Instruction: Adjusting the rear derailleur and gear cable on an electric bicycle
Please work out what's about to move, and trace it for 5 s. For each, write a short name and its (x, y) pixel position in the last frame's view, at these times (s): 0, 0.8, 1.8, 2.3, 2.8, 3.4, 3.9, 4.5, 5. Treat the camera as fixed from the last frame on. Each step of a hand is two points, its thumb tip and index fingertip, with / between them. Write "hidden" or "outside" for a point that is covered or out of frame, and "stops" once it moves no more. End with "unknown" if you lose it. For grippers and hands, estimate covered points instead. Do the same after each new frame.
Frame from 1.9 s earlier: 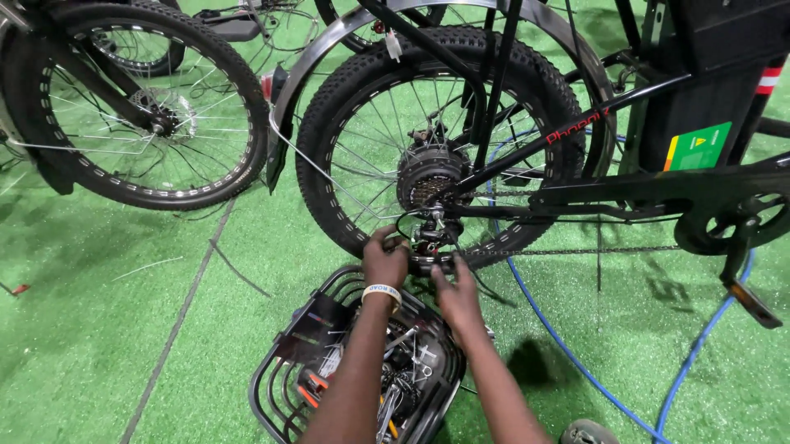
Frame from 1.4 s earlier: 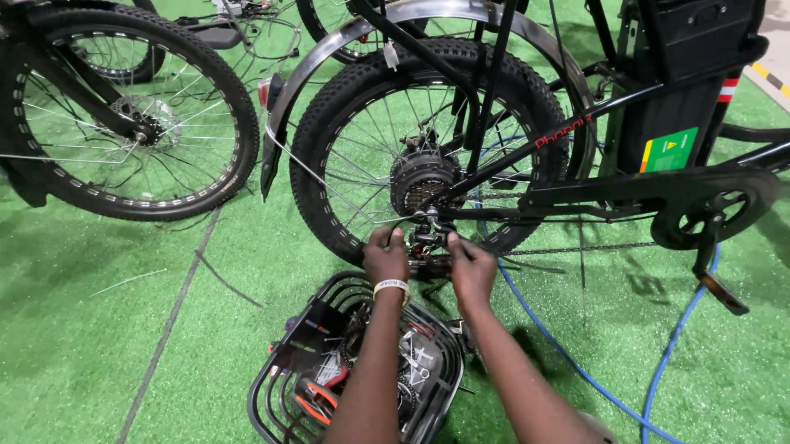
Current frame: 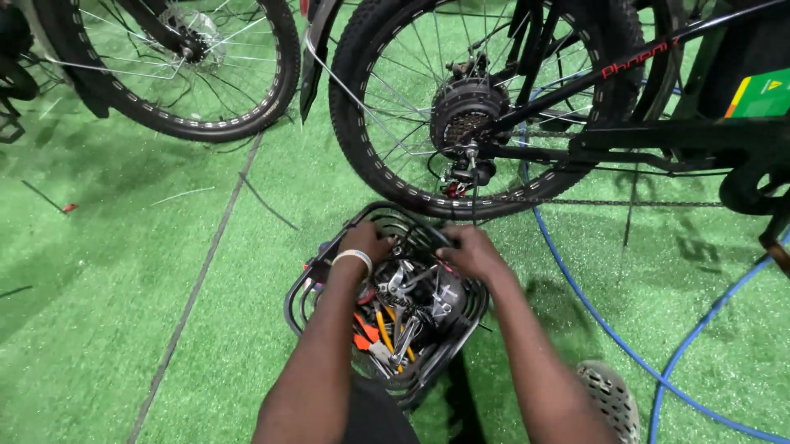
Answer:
white zip tie: hidden hidden (531, 214) (537, 232) (596, 188) (606, 184) (634, 171) (553, 190) (531, 230)
black gear cable: (475, 216) (473, 207) (483, 232) (561, 227) (574, 174) (567, 164) (589, 165) stops
left hand: (394, 241)/(386, 240) (453, 280)/(438, 275) (477, 203)/(472, 202) (510, 207)/(505, 204) (520, 180)/(511, 175) (525, 169)/(532, 154) (532, 173)/(544, 153) (538, 171)/(538, 153) (535, 170)/(532, 163)
right hand: (440, 260)/(438, 245) (494, 224)/(489, 218) (538, 216)/(528, 207) (539, 218)/(527, 223) (608, 172)/(592, 174) (613, 171)/(610, 167) (623, 170)/(628, 174) (557, 198)/(552, 190) (548, 202)/(540, 199)

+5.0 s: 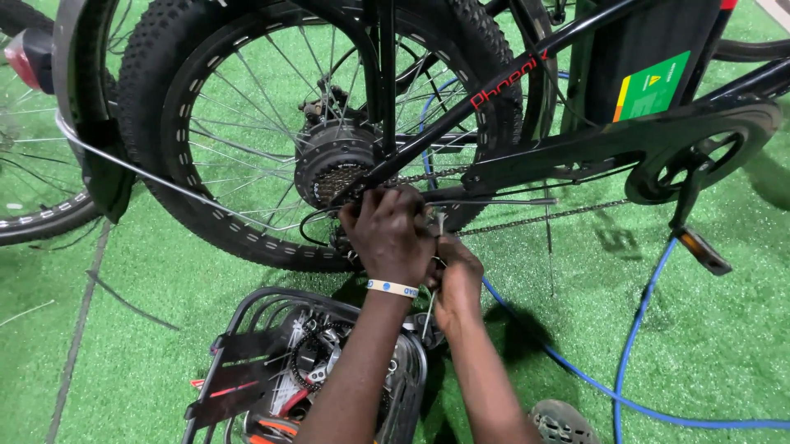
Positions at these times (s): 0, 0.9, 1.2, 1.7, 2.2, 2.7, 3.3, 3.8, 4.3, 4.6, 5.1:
white zip tie: (436, 277) (442, 262) (447, 252) (447, 241) (464, 238) (464, 237) (456, 250) (452, 237) (448, 222) stops
left hand: (423, 212)/(417, 204) (436, 214)/(430, 191) (435, 207)/(429, 189) (434, 206)/(427, 186) (434, 203)/(427, 180) (434, 203)/(425, 182) (431, 210)/(423, 181) (431, 213)/(428, 180) (437, 208)/(436, 206) (440, 202)/(440, 208) (438, 206)/(440, 200)
right hand: (448, 240)/(438, 239) (442, 230)/(443, 216) (452, 257)/(452, 240) (445, 267)/(442, 257) (465, 263)/(457, 259) (468, 262)/(459, 259) (452, 279)/(440, 268) (430, 242)/(417, 223) (462, 236)/(461, 225) (460, 223)/(466, 210) (454, 215)/(463, 205)

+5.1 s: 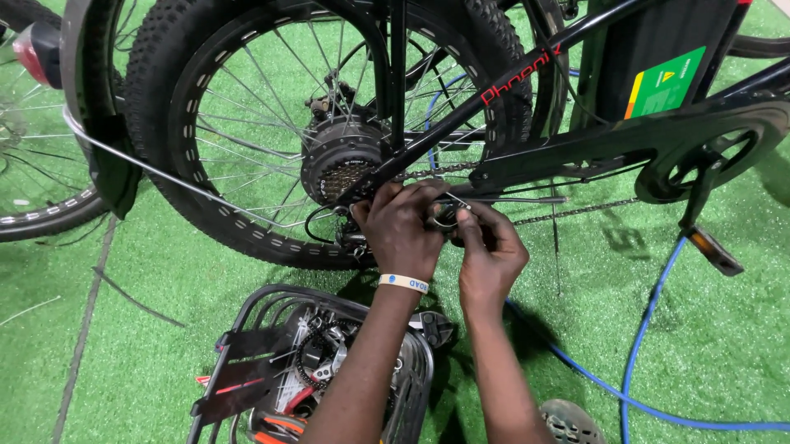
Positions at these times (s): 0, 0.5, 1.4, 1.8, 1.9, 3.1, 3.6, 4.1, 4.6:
white zip tie: (447, 217) (446, 216) (446, 200) (441, 206) (440, 205) (448, 217) (443, 203) (446, 207) (452, 210)
right hand: (458, 213)/(468, 203) (459, 210)/(469, 199) (445, 201)/(453, 197) (447, 207)/(438, 218) (445, 213)/(439, 224) (466, 251)/(456, 268) (445, 217)/(443, 220) (452, 224)/(440, 228) (460, 230)/(445, 234)

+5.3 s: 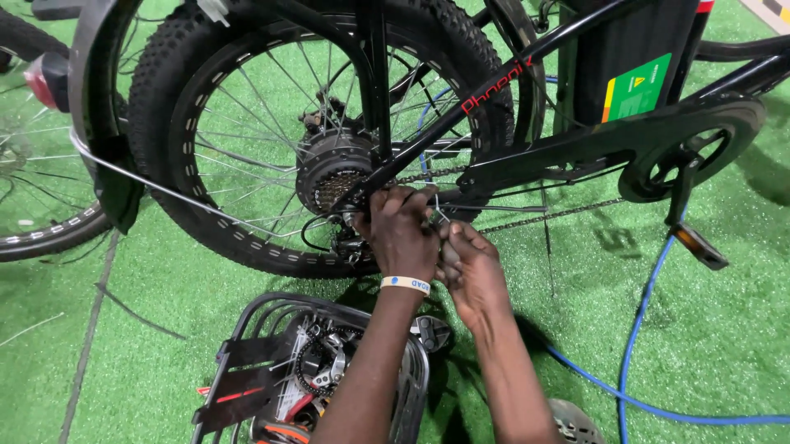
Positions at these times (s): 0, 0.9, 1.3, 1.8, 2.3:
white zip tie: (439, 210) (439, 208) (442, 209) (444, 220) (436, 226)
black gear cable: (479, 207) (478, 211) (485, 212) (476, 208) (463, 211)
left hand: (436, 218)/(436, 189) (433, 222)/(438, 196) (448, 220)/(435, 221) (428, 230)/(437, 198) (366, 256)/(384, 242)
right hand: (454, 227)/(443, 232) (447, 221)/(433, 225) (450, 222)/(436, 230) (451, 250)/(435, 249) (452, 259)/(436, 256)

